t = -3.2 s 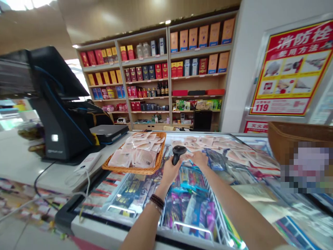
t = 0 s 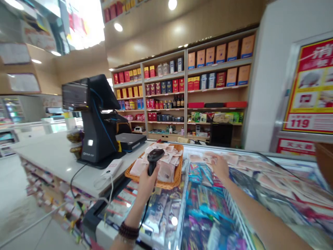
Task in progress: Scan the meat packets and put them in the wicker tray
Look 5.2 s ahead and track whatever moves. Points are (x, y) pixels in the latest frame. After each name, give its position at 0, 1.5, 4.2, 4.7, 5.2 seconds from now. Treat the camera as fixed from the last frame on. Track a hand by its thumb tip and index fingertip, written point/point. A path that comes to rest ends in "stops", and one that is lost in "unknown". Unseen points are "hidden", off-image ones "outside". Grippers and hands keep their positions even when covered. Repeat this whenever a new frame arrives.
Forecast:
black handheld barcode scanner: (154, 158) (202, 166) hidden (190, 152) (202, 167)
bunch of overlapping meat packets: hidden hidden hidden (289, 181) (268, 178)
left hand: (160, 164)/(157, 171) (209, 174)/(203, 179) unknown
right hand: (213, 160)/(210, 157) (223, 168)/(225, 168) (186, 154)/(184, 152) (247, 168)/(254, 164) unknown

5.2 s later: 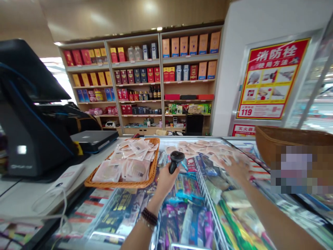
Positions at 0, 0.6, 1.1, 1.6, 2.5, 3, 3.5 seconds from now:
black handheld barcode scanner: (176, 159) (175, 162) (177, 163) (180, 164) (181, 165) (159, 153) (99, 150)
bunch of overlapping meat packets: (227, 160) (205, 162) (199, 167) stops
clear packet of pale meat: hidden hidden (206, 151) (191, 151) (189, 152) (185, 151) (143, 144)
left hand: (181, 167)/(176, 170) (179, 169)/(175, 173) (180, 171)/(178, 173) (185, 171)/(180, 174) (186, 172)/(182, 175) (167, 161)/(164, 164) (108, 154)/(103, 163)

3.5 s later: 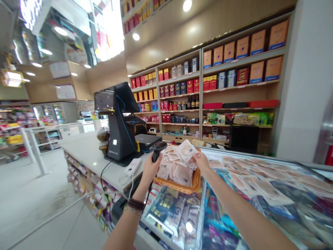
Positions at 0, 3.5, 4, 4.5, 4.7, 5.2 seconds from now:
black handheld barcode scanner: (158, 149) (219, 167) (160, 150) (170, 160) (174, 164) (240, 178)
clear packet of pale meat: hidden hidden (206, 155) (185, 176) stops
left hand: (164, 154)/(159, 160) (229, 176)/(220, 180) (166, 156)/(160, 162) unknown

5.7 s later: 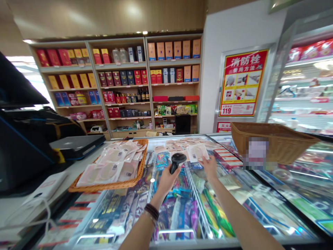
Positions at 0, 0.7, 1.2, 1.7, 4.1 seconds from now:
black handheld barcode scanner: (177, 160) (181, 162) (157, 151) (98, 155) (170, 155)
clear packet of pale meat: (197, 153) (197, 153) (193, 154) hidden (128, 168)
left hand: (183, 166)/(177, 171) (187, 169)/(180, 173) (163, 157)/(158, 162) (108, 159)/(102, 168) (175, 159)/(170, 165)
right hand: (200, 154)/(207, 157) (199, 153)/(206, 157) (193, 151)/(197, 152) unknown

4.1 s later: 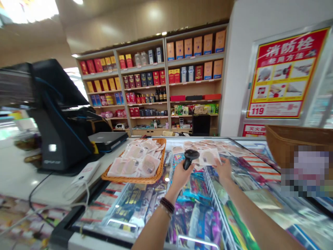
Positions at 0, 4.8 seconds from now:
black handheld barcode scanner: (190, 157) (178, 144)
left hand: (195, 163)/(190, 167) (183, 148)/(178, 153)
right hand: (214, 156)/(219, 159) (201, 162)/(205, 160)

